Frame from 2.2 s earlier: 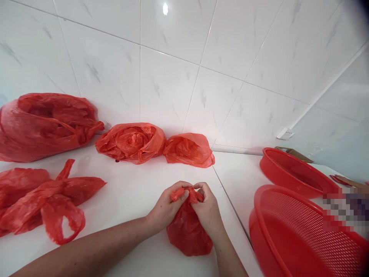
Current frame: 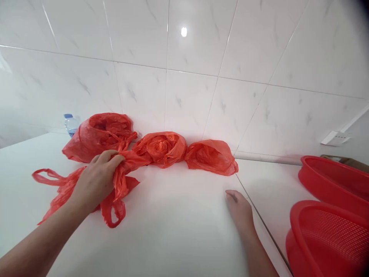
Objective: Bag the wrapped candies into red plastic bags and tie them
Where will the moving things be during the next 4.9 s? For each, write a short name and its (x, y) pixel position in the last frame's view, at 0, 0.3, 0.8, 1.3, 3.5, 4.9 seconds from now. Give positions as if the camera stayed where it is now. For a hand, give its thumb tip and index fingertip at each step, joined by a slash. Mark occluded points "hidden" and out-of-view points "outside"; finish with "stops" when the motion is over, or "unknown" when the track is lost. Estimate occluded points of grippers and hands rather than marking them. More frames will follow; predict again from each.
small knotted red plastic bag: (124, 165) (116, 171) (119, 169) stops
empty red plastic bag: hidden hidden hidden hidden (220, 183) (227, 179)
left hand: (122, 170)/(128, 164) (131, 190)/(131, 177) (174, 188)/(181, 174) (211, 162)/(213, 155) (196, 168)/(197, 167) (225, 199)/(227, 185)
right hand: (229, 196)/(226, 193) (229, 196)/(225, 193) (220, 191)/(219, 186) (218, 191)/(219, 185) unknown

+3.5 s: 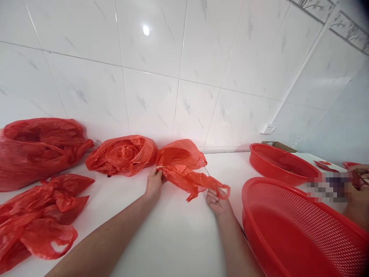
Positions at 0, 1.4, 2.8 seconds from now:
empty red plastic bag: (189, 180) (193, 176) (191, 172)
left hand: (166, 170)/(167, 169) (192, 194)/(193, 181) (171, 171)/(172, 172)

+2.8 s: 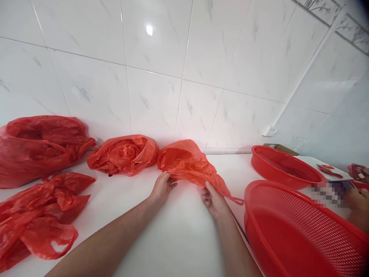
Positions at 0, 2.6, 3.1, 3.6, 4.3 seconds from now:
empty red plastic bag: (193, 172) (204, 190) (186, 189) (192, 203) (187, 211)
left hand: (173, 171)/(174, 172) (192, 183)/(188, 178) (183, 175)/(177, 178) (178, 210)/(200, 200) (176, 195)/(182, 189)

